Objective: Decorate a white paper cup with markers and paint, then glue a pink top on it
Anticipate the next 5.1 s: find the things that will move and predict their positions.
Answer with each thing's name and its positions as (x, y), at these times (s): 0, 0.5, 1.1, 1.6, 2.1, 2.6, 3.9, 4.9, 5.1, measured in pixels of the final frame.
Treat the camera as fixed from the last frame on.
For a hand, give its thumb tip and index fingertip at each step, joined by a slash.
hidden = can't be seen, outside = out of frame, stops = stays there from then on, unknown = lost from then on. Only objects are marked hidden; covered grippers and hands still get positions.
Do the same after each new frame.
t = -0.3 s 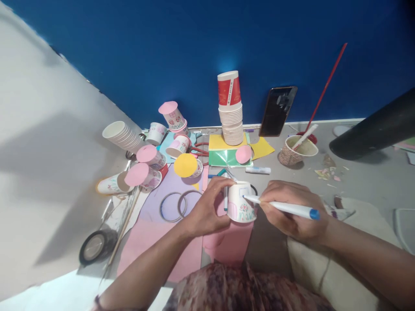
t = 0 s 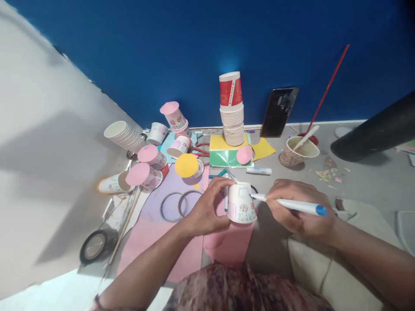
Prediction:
white paper cup with drawn flowers and windows: (241, 203) (242, 203) (242, 204) (243, 204) (243, 205) (243, 204) (243, 205) (239, 196) (238, 195)
white marker with blue end: (288, 203) (286, 204) (278, 209) (286, 202) (284, 204) (280, 204) (285, 201) (292, 176) (284, 180)
left hand: (226, 217)/(237, 187) (225, 217)/(237, 187) (227, 219)/(238, 190) (227, 219)/(239, 189) (227, 219)/(239, 189) (227, 218)/(239, 189) (228, 219)/(239, 189) (227, 213)/(231, 178) (226, 212)/(230, 177)
right hand: (271, 197)/(269, 206) (268, 200)/(265, 208) (264, 204)/(261, 213) (268, 197)/(265, 203) (266, 198)/(266, 208) (265, 199)/(262, 207) (268, 196)/(265, 206) (275, 171)/(272, 176) (266, 179)/(267, 181)

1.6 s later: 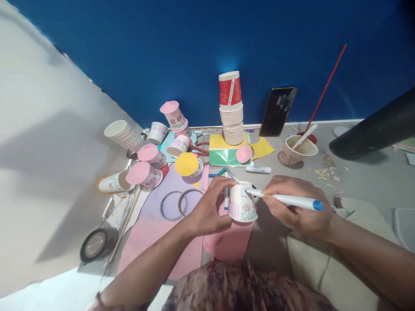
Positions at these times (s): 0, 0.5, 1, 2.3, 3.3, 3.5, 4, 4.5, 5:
white paper cup with drawn flowers and windows: (243, 202) (242, 203) (243, 202) (243, 203) (238, 194) (238, 193) (239, 195) stops
white marker with blue end: (285, 199) (283, 200) (279, 201) (284, 198) (291, 174) (283, 177) (281, 185) (279, 189) (284, 190)
left hand: (227, 217)/(239, 187) (227, 217)/(239, 187) (227, 216)/(239, 187) (227, 217)/(238, 187) (227, 210)/(230, 176) (226, 210)/(229, 175) (228, 211)/(233, 178) stops
right hand: (267, 194)/(264, 200) (265, 195)/(265, 205) (265, 196)/(261, 204) (267, 193)/(264, 202) (274, 168)/(271, 174) (265, 177)/(266, 179) (264, 185)/(262, 186) (263, 189)/(261, 191) (268, 187)/(265, 191)

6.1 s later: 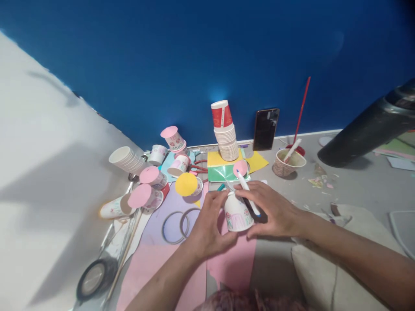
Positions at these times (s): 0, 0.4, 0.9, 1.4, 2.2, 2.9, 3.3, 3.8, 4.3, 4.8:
white paper cup with drawn flowers and windows: (238, 212) (239, 207) (236, 206) (241, 205) (242, 220) (236, 209) (232, 207) stops
white marker with blue end: (248, 193) (251, 192) (255, 188) (262, 181) (253, 179) (250, 189) (279, 199) (273, 220) stops
left hand: (234, 228)/(230, 191) (243, 235)/(227, 189) (235, 223)/(225, 193) (240, 227)/(223, 200) (243, 263)/(236, 195) (244, 232)/(232, 193) (233, 225)/(227, 193) stops
right hand: (244, 235)/(234, 194) (246, 233)/(239, 184) (244, 223)/(241, 184) (255, 195)/(259, 200) (256, 198)/(249, 195) (249, 222)/(236, 187) (271, 203)/(257, 196) (258, 220)/(252, 221) stops

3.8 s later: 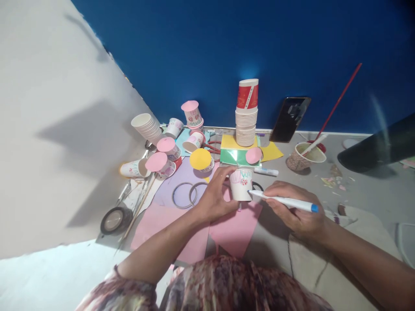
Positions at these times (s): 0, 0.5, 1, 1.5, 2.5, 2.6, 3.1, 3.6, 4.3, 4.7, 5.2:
left hand: (238, 200)/(239, 171) (239, 201)/(240, 172) (237, 201)/(240, 172) (237, 202)/(241, 173) (239, 204)/(242, 175) (239, 203)/(242, 175) (239, 203)/(242, 175) (238, 204)/(242, 175) (242, 209)/(243, 176) stops
right hand: (268, 198)/(262, 197) (268, 197)/(263, 197) (267, 199)/(261, 198) (264, 200)/(259, 199) (264, 200)/(259, 202) (264, 201)/(259, 202) (264, 202)/(260, 204) (266, 201)/(261, 202) (270, 198)/(267, 203) (268, 200)/(265, 204) (271, 199)/(269, 205)

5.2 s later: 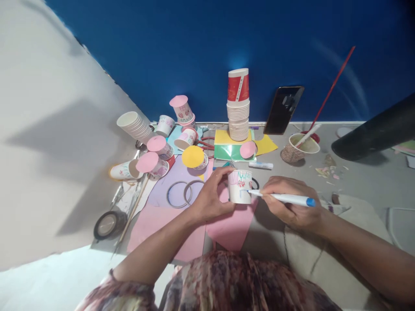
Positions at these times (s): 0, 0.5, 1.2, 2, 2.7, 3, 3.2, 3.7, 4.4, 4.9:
white marker with blue end: (282, 197) (283, 198) (283, 198) (279, 202) (281, 202) (279, 202) (280, 202) (282, 200) (276, 197) (274, 198)

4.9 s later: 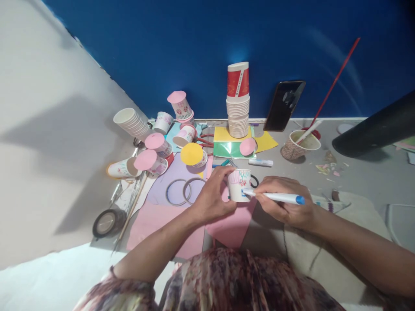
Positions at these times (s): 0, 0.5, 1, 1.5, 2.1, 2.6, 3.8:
white marker with blue end: (274, 195) (276, 196) (283, 192) (285, 194) (283, 195) (279, 198) (281, 194)
right hand: (258, 194)/(255, 199) (259, 194)/(255, 199) (266, 190)/(263, 197) (268, 191)/(264, 199) (267, 191)/(264, 199) (263, 194)/(259, 199) (263, 191)/(260, 197)

